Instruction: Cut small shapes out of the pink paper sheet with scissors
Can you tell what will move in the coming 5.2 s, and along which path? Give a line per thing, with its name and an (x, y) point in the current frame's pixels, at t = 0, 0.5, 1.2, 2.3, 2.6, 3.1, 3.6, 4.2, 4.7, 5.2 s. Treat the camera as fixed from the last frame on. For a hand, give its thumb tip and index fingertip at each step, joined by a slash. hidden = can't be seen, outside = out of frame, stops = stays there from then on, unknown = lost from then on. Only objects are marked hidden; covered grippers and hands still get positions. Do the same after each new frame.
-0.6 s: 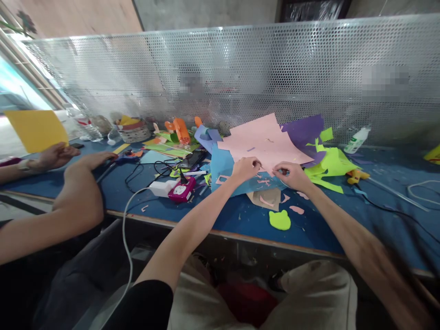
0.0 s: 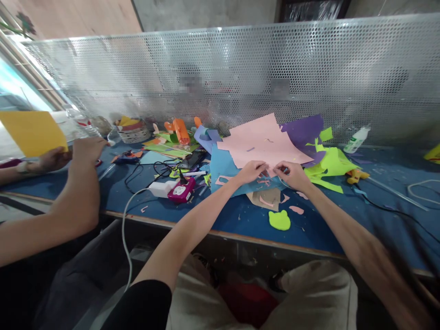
silver metal scissors: hidden hidden (285, 181) (288, 164) (278, 171) (280, 171) (279, 172) stops
small pink paper piece: (269, 171) (270, 170) (272, 165) (248, 145) (258, 149) (260, 152) stops
left hand: (270, 165)/(267, 173) (270, 165)/(268, 173) (273, 165)/(267, 174) (251, 144)/(250, 154) (265, 152)/(262, 159) (267, 155)/(264, 161) (266, 154)/(263, 162) (268, 157)/(265, 165) (269, 159)/(264, 167) (264, 154)/(261, 164)
right hand: (274, 170)/(275, 173) (273, 169)/(276, 172) (278, 164)/(280, 166) (280, 168)/(286, 171) (272, 177)/(277, 179) (278, 176)/(276, 180) (276, 176)/(277, 182) (277, 177)/(277, 181) stops

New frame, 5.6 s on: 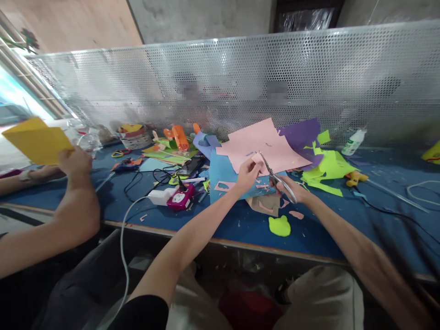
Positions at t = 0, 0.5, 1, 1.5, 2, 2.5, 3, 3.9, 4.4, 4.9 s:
small pink paper piece: (258, 159) (258, 159) (259, 159) (257, 159) (257, 158) (258, 159) (259, 160) (262, 166) stops
left hand: (263, 161)/(260, 170) (265, 160)/(261, 170) (265, 161)/(261, 170) (264, 161)/(260, 170) (265, 160)/(261, 170) (265, 160)/(261, 170) (266, 161)/(261, 170) (267, 166)/(262, 174) (270, 168)/(264, 176) (267, 162)/(261, 173)

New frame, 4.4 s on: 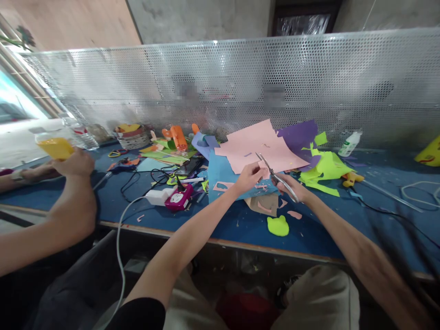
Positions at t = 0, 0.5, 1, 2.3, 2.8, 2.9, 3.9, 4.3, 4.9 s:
silver metal scissors: (276, 177) (277, 176) (277, 175) (280, 179) (288, 158) stops
small pink paper piece: (263, 169) (263, 168) (264, 168) (264, 174) (263, 174) (263, 174) (271, 174) stops
left hand: (269, 168)/(263, 176) (266, 162)/(259, 173) (266, 163)/(258, 173) (270, 169)/(261, 180) (266, 170)/(261, 178) (267, 171)/(262, 178) (273, 176)/(267, 182) (269, 176)/(268, 183) (271, 175)/(271, 168)
right hand: (276, 184)/(276, 187) (276, 184)/(274, 186) (277, 183)/(276, 187) (279, 185)/(280, 189) (272, 171)/(280, 170) (271, 172)/(280, 170) (272, 170)/(281, 170) stops

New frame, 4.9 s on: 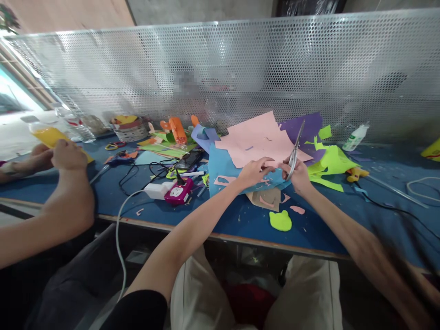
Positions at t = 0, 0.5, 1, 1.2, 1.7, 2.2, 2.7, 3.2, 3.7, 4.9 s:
silver metal scissors: (294, 153) (291, 153) (275, 168) (275, 171) (276, 168) stops
small pink paper piece: (272, 165) (271, 165) (254, 147) (255, 150) (257, 151) (260, 153) (258, 150) (262, 154) (261, 151) (266, 157)
left hand: (273, 169)/(273, 162) (275, 165)/(270, 179) (260, 146)/(260, 159) (263, 149)/(260, 163) (266, 151)/(262, 166) (267, 155)/(262, 169) (265, 153)/(264, 165) (268, 160)/(265, 170) (266, 152)/(265, 161) (268, 157)/(267, 166)
right hand: (277, 163)/(285, 163) (274, 167)/(282, 165) (271, 179)/(274, 177) (269, 180)/(274, 181) (270, 177)/(278, 183) (274, 179)/(279, 182) (274, 179)/(281, 181) (279, 177)/(277, 183) (277, 175)/(280, 181) (278, 177)/(275, 181)

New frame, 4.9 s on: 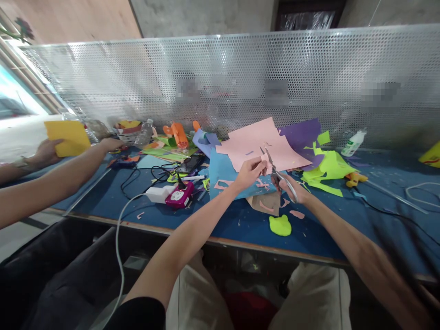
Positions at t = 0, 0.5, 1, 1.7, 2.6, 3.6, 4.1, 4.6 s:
silver metal scissors: (278, 174) (278, 173) (278, 173) (278, 172) (279, 174) (278, 174) (277, 174) (290, 160)
left hand: (268, 162)/(267, 170) (269, 164)/(263, 176) (270, 161)/(265, 172) (268, 161)/(263, 172) (270, 162)/(262, 172) (263, 154)/(262, 163) (268, 157)/(264, 166) (263, 159)/(262, 165)
right hand: (278, 181)/(275, 186) (282, 183)/(276, 186) (279, 182)/(273, 185) (279, 183)/(273, 184) (282, 183)/(277, 187) (274, 180)/(278, 184) (278, 179)/(275, 186) (279, 166)/(285, 176)

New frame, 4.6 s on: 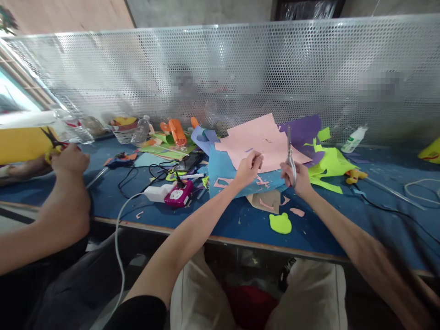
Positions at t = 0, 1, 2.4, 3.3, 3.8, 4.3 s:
silver metal scissors: (290, 158) (313, 157) (281, 172) (278, 173) (277, 173) (279, 168)
left hand: (263, 156)/(262, 162) (261, 169)/(260, 172) (268, 160)/(268, 166) (270, 160)/(266, 168) (270, 160)/(266, 168) (264, 154)/(263, 162)
right hand: (280, 163)/(285, 173) (318, 151)/(296, 165) (275, 176)/(282, 181) (273, 178)/(278, 182) (271, 178)/(274, 183) (272, 173)/(277, 178)

